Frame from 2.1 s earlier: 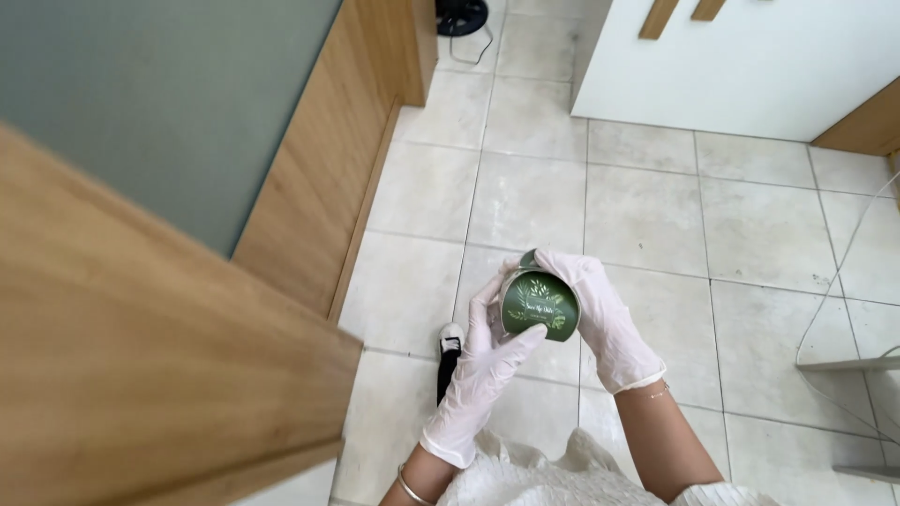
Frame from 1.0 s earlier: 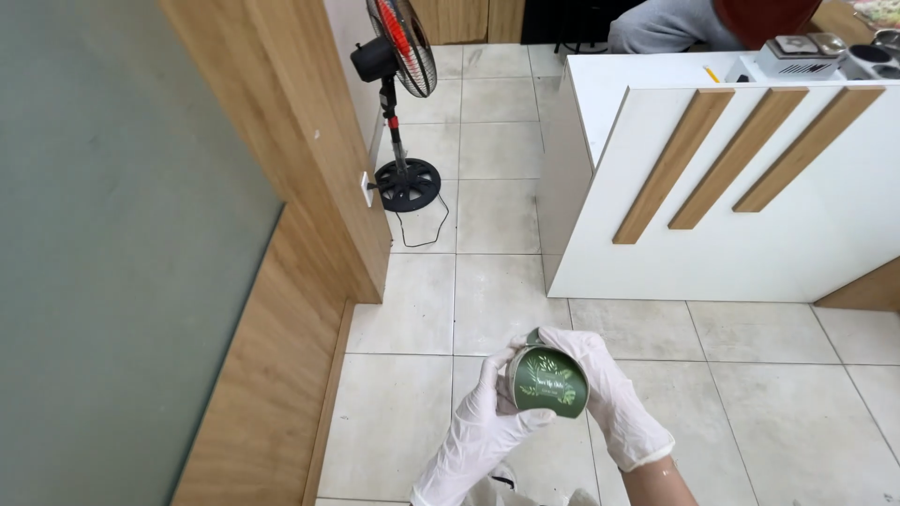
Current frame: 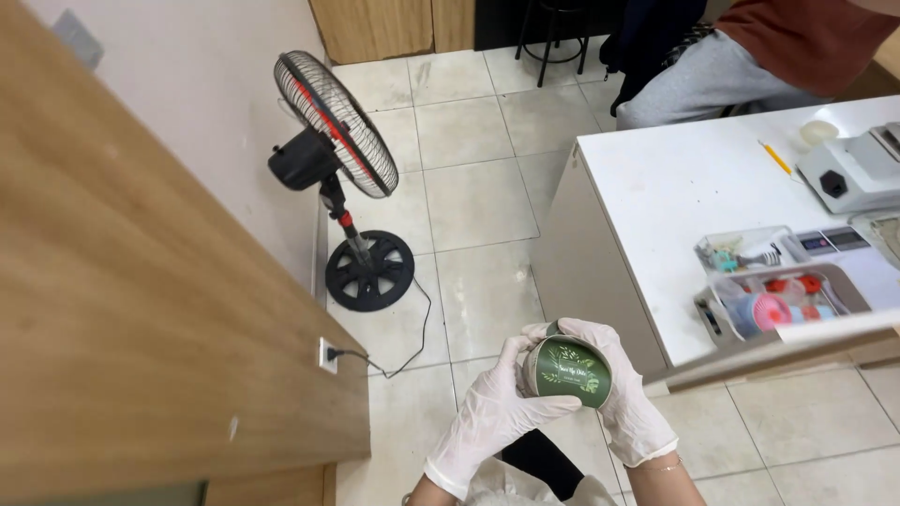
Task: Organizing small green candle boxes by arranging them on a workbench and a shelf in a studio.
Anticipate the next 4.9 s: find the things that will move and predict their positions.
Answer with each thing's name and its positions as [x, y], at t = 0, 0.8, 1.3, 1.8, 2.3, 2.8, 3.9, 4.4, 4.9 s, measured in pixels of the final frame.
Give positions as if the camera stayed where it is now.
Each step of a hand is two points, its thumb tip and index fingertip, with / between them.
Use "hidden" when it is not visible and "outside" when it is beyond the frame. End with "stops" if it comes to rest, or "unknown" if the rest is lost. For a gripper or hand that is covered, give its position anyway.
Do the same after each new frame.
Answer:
small green leaf-print candle box: [565, 368] [531, 67] outside outside outside outside outside outside outside
left hand: [579, 405]/[543, 333] [538, 65]/[513, 64] outside outside outside outside outside outside outside
right hand: [565, 320]/[542, 333] [534, 41]/[520, 55] outside outside outside outside outside outside outside

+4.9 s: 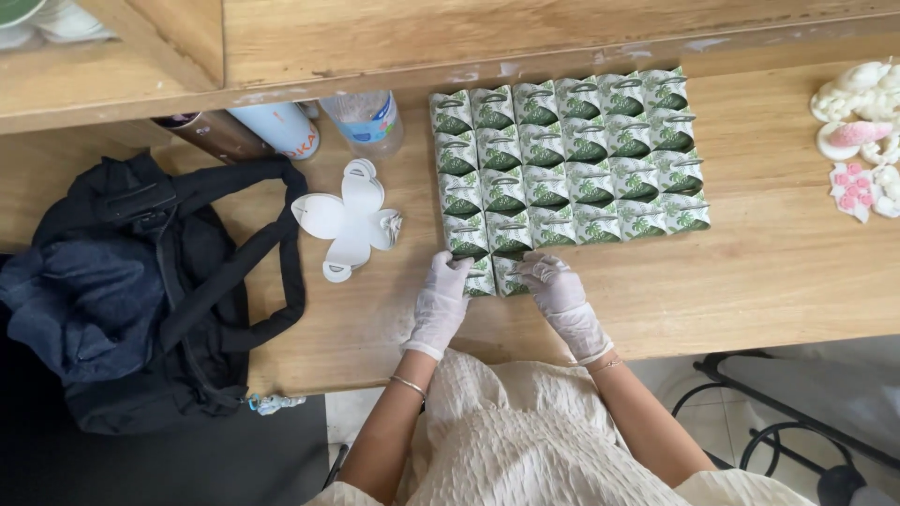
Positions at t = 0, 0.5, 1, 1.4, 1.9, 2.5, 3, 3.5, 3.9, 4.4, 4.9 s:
left hand: [468, 298]/[471, 260] [464, 296]/[469, 260] [463, 294]/[463, 252] [466, 295]/[452, 247] [497, 313]/[444, 267] [472, 368]/[406, 361] outside outside outside outside outside
right hand: [522, 278]/[520, 267] [529, 268]/[519, 257] [524, 279]/[511, 261] [513, 292]/[508, 264] [547, 304]/[552, 271] [493, 311]/[476, 288] outside outside outside outside outside

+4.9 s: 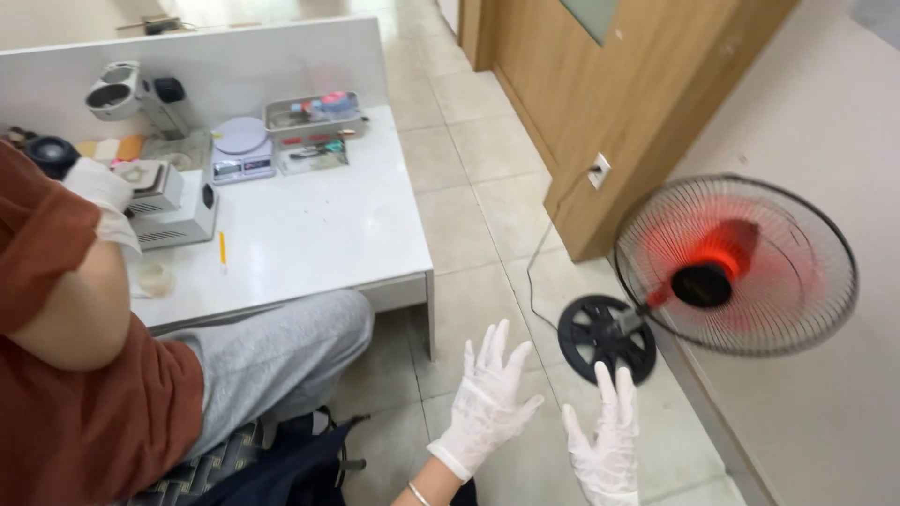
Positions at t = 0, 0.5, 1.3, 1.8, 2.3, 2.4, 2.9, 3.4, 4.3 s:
left hand: [538, 399]/[524, 339] [524, 242]/[508, 199] [516, 102]/[495, 75] [478, 3]/outside outside outside outside outside outside
right hand: [564, 412]/[604, 365] [555, 235]/[576, 202] [526, 101]/[528, 79] [497, 24]/outside outside outside outside outside outside

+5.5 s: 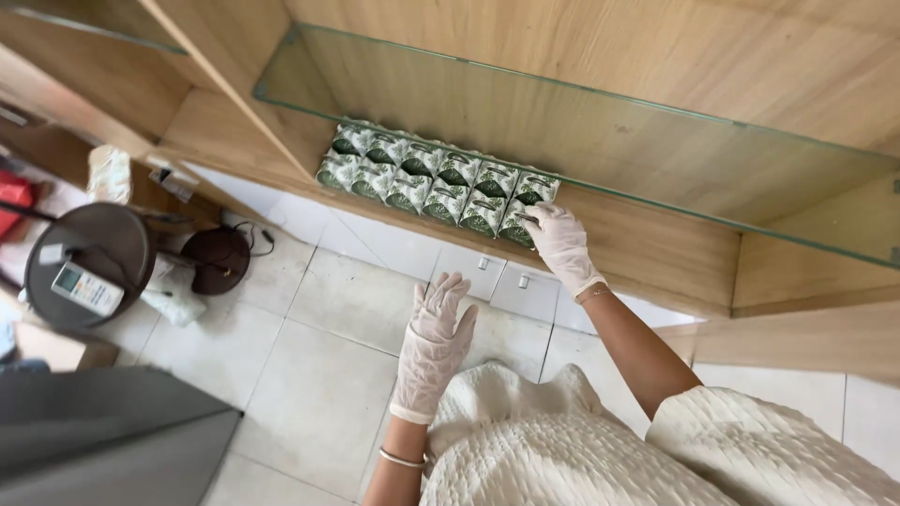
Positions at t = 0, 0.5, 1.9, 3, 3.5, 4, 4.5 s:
small green leaf-print candle box: [522, 225] [526, 241] [614, 346] [586, 333] [576, 319] [581, 344] [579, 349]
left hand: [470, 312]/[466, 290] [471, 278]/[471, 206] [566, 410]/[583, 279] [554, 393]/[569, 289] [560, 363]/[564, 261] [551, 352]/[580, 285] [548, 354]/[578, 291]
right hand: [521, 225]/[527, 214] [541, 228]/[544, 221] [625, 385]/[633, 353] [631, 444]/[634, 371] [532, 414]/[623, 396] [592, 385]/[658, 362] [581, 381]/[650, 365]

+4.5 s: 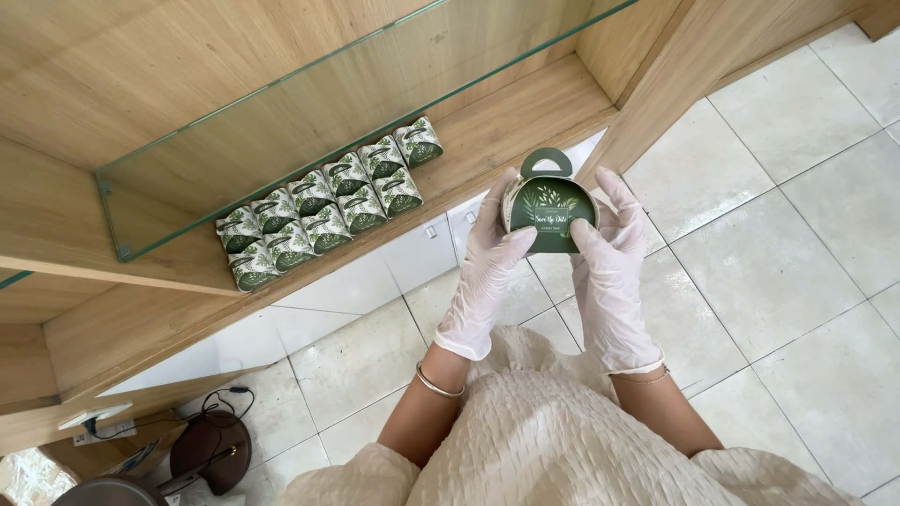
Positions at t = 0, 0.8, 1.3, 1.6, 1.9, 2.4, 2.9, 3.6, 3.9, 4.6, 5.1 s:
small green leaf-print candle box: [550, 211] [586, 190] [560, 194] [568, 200] [571, 217] [608, 218] [608, 224] [609, 218] [617, 231] [695, 245] outside
left hand: [535, 231]/[511, 173] [567, 241]/[534, 174] [529, 204]/[540, 188] [509, 200]/[537, 184] [510, 204]/[558, 197] [540, 226]/[583, 230] [593, 241]/[573, 184] [589, 213]/[625, 215] [603, 232]/[643, 248] [704, 218]/[763, 262] [889, 311]/outside
right hand: [572, 225]/[603, 171] [558, 245]/[663, 179] [560, 251]/[662, 187] [617, 238]/[708, 204] [554, 265]/[651, 184] [599, 248]/[656, 188] [593, 253]/[681, 182] [609, 290]/[725, 249] [608, 304]/[696, 274] [856, 247]/[853, 213] outside

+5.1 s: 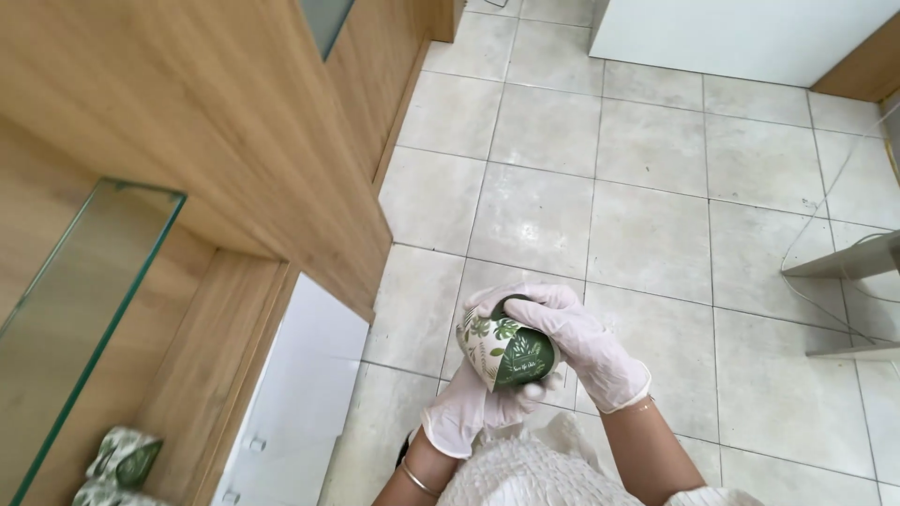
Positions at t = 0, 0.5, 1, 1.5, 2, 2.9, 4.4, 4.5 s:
small green leaf-print candle box: [506, 347] [507, 206] [491, 57] outside outside outside outside outside
left hand: [506, 325]/[550, 355] [472, 171]/[516, 183] [475, 21]/[510, 48] outside outside outside outside outside
right hand: [508, 313]/[487, 319] [512, 175]/[495, 173] [487, 39]/[482, 28] outside outside outside outside outside

